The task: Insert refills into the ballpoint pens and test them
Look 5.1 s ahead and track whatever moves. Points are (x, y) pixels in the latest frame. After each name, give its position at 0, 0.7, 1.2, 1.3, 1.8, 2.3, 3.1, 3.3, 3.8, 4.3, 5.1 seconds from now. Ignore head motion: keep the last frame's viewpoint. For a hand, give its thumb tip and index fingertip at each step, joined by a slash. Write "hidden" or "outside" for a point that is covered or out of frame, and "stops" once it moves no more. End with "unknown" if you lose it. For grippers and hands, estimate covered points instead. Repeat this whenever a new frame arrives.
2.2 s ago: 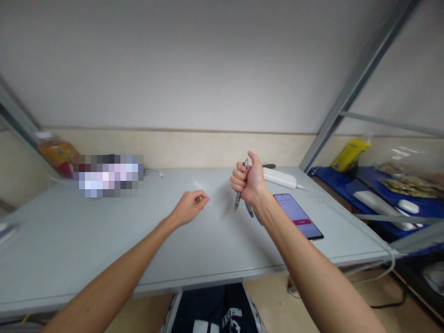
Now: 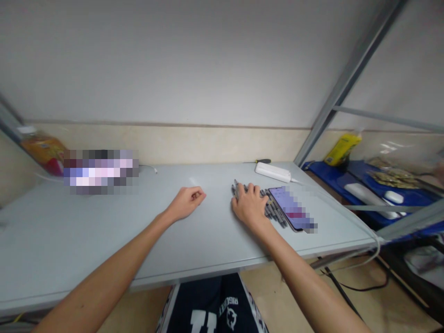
bunch of grey ballpoint pens: (261, 203) (257, 203) (256, 202) (256, 202) (255, 202) (251, 201) (243, 200) (241, 200) (238, 197) (222, 182) (229, 184)
right hand: (235, 196)/(240, 186) (231, 194)/(243, 184) (230, 195)/(246, 183) (229, 195)/(245, 183) (230, 197)/(246, 186) (234, 197)/(243, 189) (240, 198)/(238, 187) (239, 199)/(238, 188) (235, 197)/(236, 192) (221, 186)/(219, 180) (225, 190)/(233, 168)

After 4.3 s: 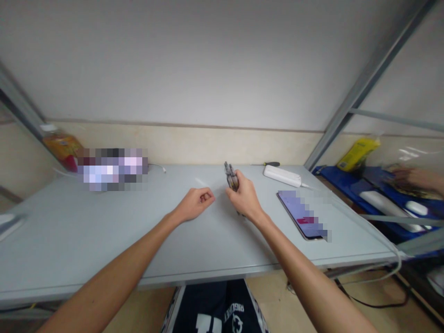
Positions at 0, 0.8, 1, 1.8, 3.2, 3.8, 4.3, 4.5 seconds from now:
bunch of grey ballpoint pens: (234, 185) (241, 188) (240, 190) (239, 195) (240, 196) (238, 196) (237, 193) (229, 193)
left hand: (215, 198)/(214, 202) (214, 198)/(214, 203) (213, 198)/(213, 203) (214, 198)/(213, 203) (214, 198)/(213, 203) (225, 200)/(226, 187) (247, 193)/(242, 191) (237, 190)/(231, 188)
right hand: (230, 188)/(228, 182) (234, 193)/(243, 170) (233, 194)/(243, 172) (228, 202)/(238, 182) (228, 201)/(232, 197) (227, 201)/(231, 198) (221, 205)/(220, 193) (213, 214)/(215, 206)

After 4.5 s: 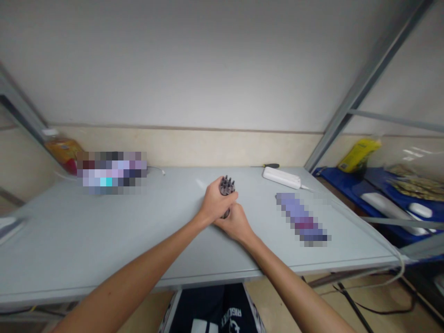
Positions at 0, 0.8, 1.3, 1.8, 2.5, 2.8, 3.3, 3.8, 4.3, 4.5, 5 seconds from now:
bunch of grey ballpoint pens: (226, 195) (169, 206) (167, 201) (170, 201) (169, 204) stops
grey retractable ballpoint pen: hidden hidden hidden hidden hidden hidden hidden (173, 211) (173, 216) (176, 215) (196, 213)
left hand: (234, 193)/(229, 190) (187, 198)/(180, 198) (196, 199)/(180, 189) (187, 202)/(177, 187) (185, 194)/(180, 187) (185, 194)/(180, 186) (184, 192)/(181, 187) (184, 192)/(180, 186) (185, 193)/(180, 185) (187, 194)/(180, 185) (189, 200)/(180, 184)
right hand: (211, 216)/(213, 209) (216, 206)/(217, 206) (215, 208)/(216, 208) (216, 211)/(215, 207) (189, 215)/(181, 198) (186, 216)/(179, 200) (180, 218)/(174, 206) (179, 220)/(174, 205) (185, 216)/(182, 210) (190, 213)/(187, 210) (208, 210)/(205, 208)

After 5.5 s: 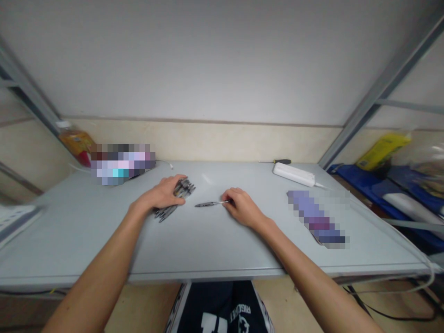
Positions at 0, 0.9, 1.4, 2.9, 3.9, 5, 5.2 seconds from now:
grey retractable ballpoint pen: (214, 203) (224, 199) (227, 200) (241, 196) (235, 194) (240, 190) (240, 190)
left hand: (184, 201)/(186, 178) (189, 201)/(195, 181) (201, 197)/(204, 181) (238, 199)/(238, 198) (229, 192)/(229, 193) (225, 186)/(223, 188) (225, 186)/(223, 189)
right hand: (226, 203)/(224, 203) (232, 200)/(227, 201) (235, 202)/(230, 205) (246, 198)/(247, 201) (240, 198)/(242, 197) (247, 193)/(249, 190) (250, 190)/(248, 194)

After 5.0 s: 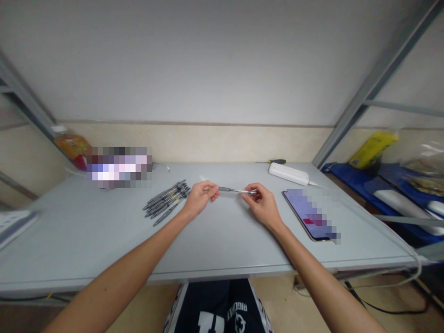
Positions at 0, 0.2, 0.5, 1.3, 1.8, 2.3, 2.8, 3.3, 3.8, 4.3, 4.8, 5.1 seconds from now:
right hand: (242, 193)/(244, 190) (245, 190)/(243, 194) (243, 193)/(245, 191) (259, 185)/(259, 183) (256, 188)/(256, 185) (250, 190)/(251, 186) (245, 193)/(245, 189) (249, 186)/(247, 205) (247, 188)/(249, 201) (246, 191)/(245, 185) (248, 189)/(245, 186) (250, 185)/(249, 206)

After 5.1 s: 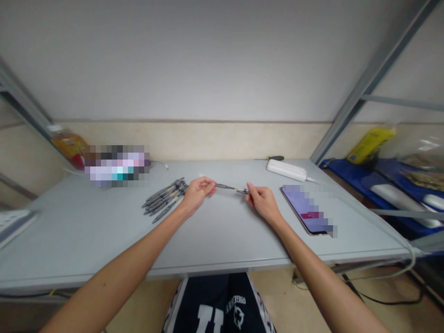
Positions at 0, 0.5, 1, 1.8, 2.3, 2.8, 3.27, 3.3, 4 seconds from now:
grey retractable ballpoint pen: (233, 189) (233, 190) (234, 190) (232, 193) (245, 185) (264, 186) stops
left hand: (218, 184)/(216, 185) (219, 187)/(216, 187) (221, 187)/(218, 188) (221, 192)/(224, 193) (233, 198)/(234, 194) (222, 188)/(222, 191) (221, 189)/(222, 193) stops
right hand: (248, 182)/(247, 202) (242, 189)/(241, 198) (244, 186)/(244, 199) (240, 191)/(244, 204) (253, 178)/(252, 183) (270, 157)/(273, 174) (272, 149)/(273, 171) (272, 149)/(273, 172) (269, 154)/(273, 172)

